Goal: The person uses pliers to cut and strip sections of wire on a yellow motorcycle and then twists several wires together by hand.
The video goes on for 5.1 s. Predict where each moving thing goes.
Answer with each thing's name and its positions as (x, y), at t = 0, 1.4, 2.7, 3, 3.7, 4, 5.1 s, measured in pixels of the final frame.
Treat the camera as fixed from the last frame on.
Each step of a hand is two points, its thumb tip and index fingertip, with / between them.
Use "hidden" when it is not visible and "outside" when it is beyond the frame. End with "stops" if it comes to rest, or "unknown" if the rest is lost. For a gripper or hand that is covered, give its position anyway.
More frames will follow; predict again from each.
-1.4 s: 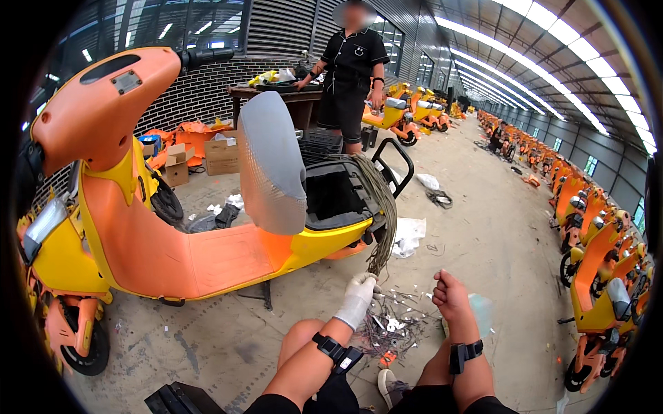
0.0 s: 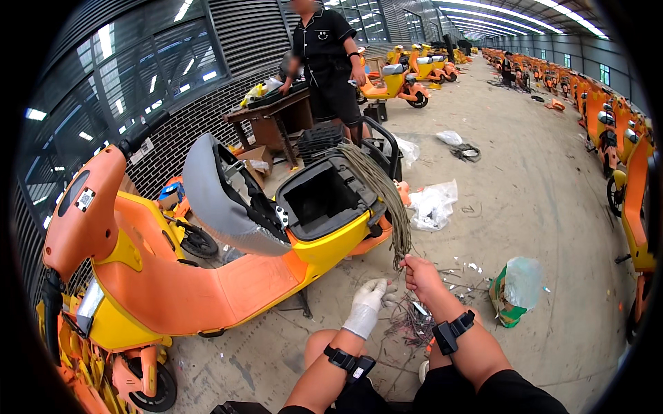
thin wire strand: (395, 275) (393, 279) (398, 280) (395, 280) (393, 279) (393, 280) (382, 288)
left hand: (383, 281)/(388, 281) (383, 285)/(387, 287) (388, 288)/(393, 283) (387, 284)/(391, 283) (385, 285)/(387, 284) (387, 284)/(391, 289) (373, 291)/(367, 281)
right hand: (408, 256)/(403, 265) (404, 259)/(399, 269) (406, 263)/(400, 272) (406, 263)/(401, 273) (405, 264)/(400, 273) (403, 263)/(399, 274) (390, 273)/(384, 285)

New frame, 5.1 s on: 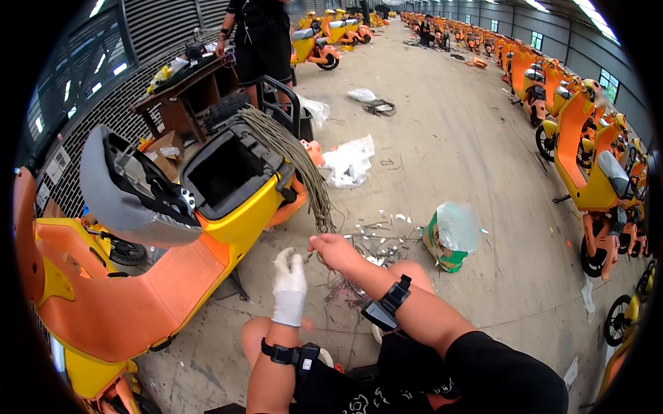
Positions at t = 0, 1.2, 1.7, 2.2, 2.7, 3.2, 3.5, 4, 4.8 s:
green and yellow pliers: hidden hidden hidden (421, 327) (420, 323) hidden hidden hidden (414, 247)
thin wire strand: (307, 256) (309, 266) (291, 262) (288, 285) (285, 307) (279, 286) hidden hidden hidden
left hand: (298, 260)/(290, 250) (278, 276)/(287, 275) (272, 277)/(281, 274) (252, 269)/(260, 268) (267, 272)/(276, 271) (275, 301)/(281, 293) (292, 293)/(300, 286) (307, 263)/(315, 259) (295, 252)/(301, 249)
right hand: (310, 237)/(308, 251) (338, 248)/(342, 252) (359, 205)/(360, 205) (444, 274)/(445, 279) (414, 329)/(422, 336) (418, 326)/(425, 333) (402, 329)/(411, 333) (387, 324)/(398, 328) (429, 243)/(429, 249)

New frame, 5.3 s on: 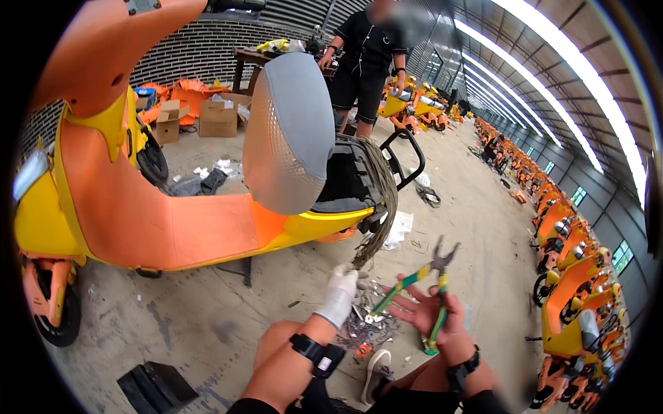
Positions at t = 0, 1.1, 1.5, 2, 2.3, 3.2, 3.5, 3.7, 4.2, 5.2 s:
green and yellow pliers: (431, 277) (382, 280) (420, 274) (413, 246) (407, 241) (426, 244) (409, 256) (400, 257) stops
thin wire strand: hidden hidden (380, 268) (384, 244) (377, 240) (355, 259) (354, 257) (359, 250) (367, 252) (378, 253)
left hand: (354, 271)/(355, 266) (357, 246)/(356, 241) (376, 258)/(377, 256) (380, 233)/(381, 231) (373, 227)/(375, 227) (356, 223)/(359, 225) (355, 220)/(357, 220) (359, 220)/(359, 221) (371, 231)/(370, 230) (379, 237)/(379, 244)
right hand: (449, 294)/(435, 294) (389, 270)/(379, 270) (409, 270)/(400, 271) (396, 249)/(388, 252) (390, 249)/(381, 249) (415, 273)/(406, 274) (399, 279)/(392, 282) (388, 272)/(380, 279) (388, 266)/(385, 278) (388, 276)/(388, 281)

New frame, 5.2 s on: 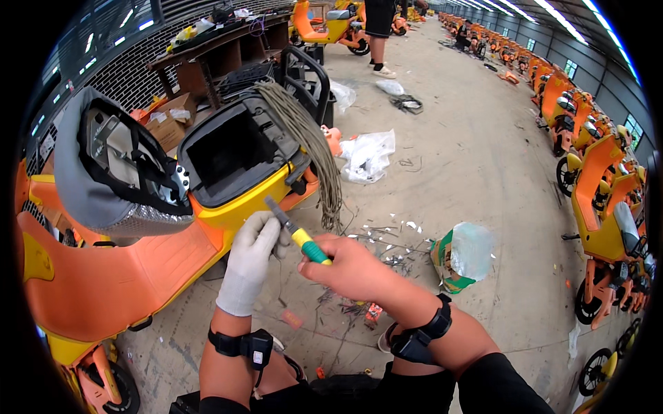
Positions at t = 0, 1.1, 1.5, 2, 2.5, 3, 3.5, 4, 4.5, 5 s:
green and yellow pliers: (305, 243) (293, 251) (279, 257) (296, 254) (302, 259) (304, 256) (270, 275) (334, 316) (331, 338) (329, 358)
thin wire strand: (282, 240) (283, 232) (278, 236) (276, 236) (281, 239) (282, 237) (256, 227) (262, 235) (268, 243) (309, 236)
left hand: (273, 219)/(283, 225) (271, 225)/(283, 228) (261, 224)/(275, 229) (272, 229)/(280, 233) (268, 229)/(279, 233) (263, 221)/(275, 226) (245, 211)/(253, 212) (250, 218)/(259, 221) (260, 231)/(270, 237) (296, 220)/(302, 222)
right hand: (304, 268)/(316, 268) (317, 265)/(301, 267) (315, 268)/(294, 271) (311, 275)/(319, 270) (305, 272)/(320, 280) (317, 248)/(313, 278) (330, 255)/(318, 264) (341, 312)/(359, 312) (343, 351)/(351, 348) (349, 231)/(354, 230)

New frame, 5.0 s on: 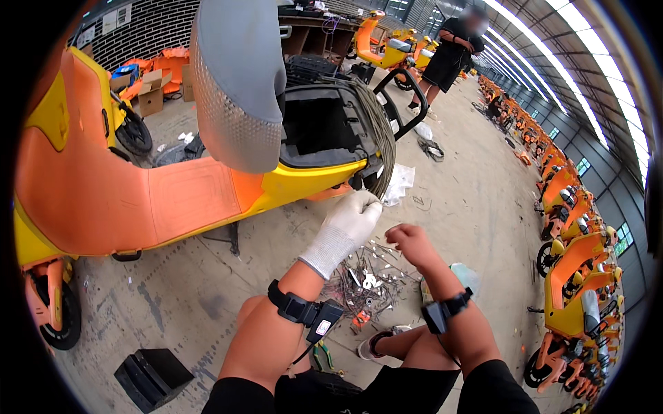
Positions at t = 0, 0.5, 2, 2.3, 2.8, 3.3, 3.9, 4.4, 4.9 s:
thin wire strand: (379, 223) (383, 232) (376, 219) (373, 218) (363, 215) (359, 217) (354, 223) (366, 226) (374, 225)
left hand: (377, 206)/(374, 210) (379, 232)/(376, 230) (356, 196)/(356, 192) (348, 190)/(347, 185) (331, 176)/(328, 175) (316, 168)/(311, 166) (286, 160)/(282, 160) (286, 159)/(281, 159) (328, 179)/(323, 179)
right hand: (389, 234)/(390, 235) (385, 238)/(386, 229) (396, 252)/(391, 256) (397, 257)/(393, 261) (400, 264)/(397, 267) (405, 272)/(401, 273) (419, 285)/(416, 287) (439, 286)/(434, 289) (418, 256)/(415, 255)

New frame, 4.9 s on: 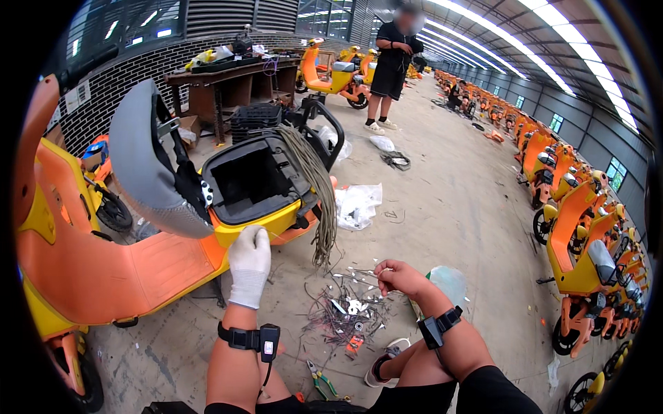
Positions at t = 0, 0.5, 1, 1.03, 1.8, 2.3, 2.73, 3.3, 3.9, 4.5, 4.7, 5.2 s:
thin wire strand: (319, 259) (312, 255) (316, 253) (315, 253) (298, 250) (311, 264) (307, 255) (280, 252) (252, 256) (325, 279) (337, 276) (289, 256)
left hand: (260, 229)/(259, 229) (270, 233)/(270, 233) (279, 234)/(277, 234) (280, 235)/(277, 235) (274, 236)/(274, 237) (301, 258)/(299, 255) (285, 245)/(283, 246) (213, 242)/(217, 243) (155, 264)/(159, 262) (310, 278)/(309, 280) (336, 278)/(334, 277) (290, 259)/(288, 255)
right hand: (379, 276)/(375, 276) (353, 250)/(351, 256) (361, 235)/(357, 244) (362, 235)/(357, 243) (362, 255)/(366, 257) (327, 266)/(324, 251) (328, 260)/(325, 271) (341, 258)/(341, 268) (339, 246)/(337, 257) (350, 280)/(350, 265) (343, 283)/(335, 266) (297, 267)/(291, 250)

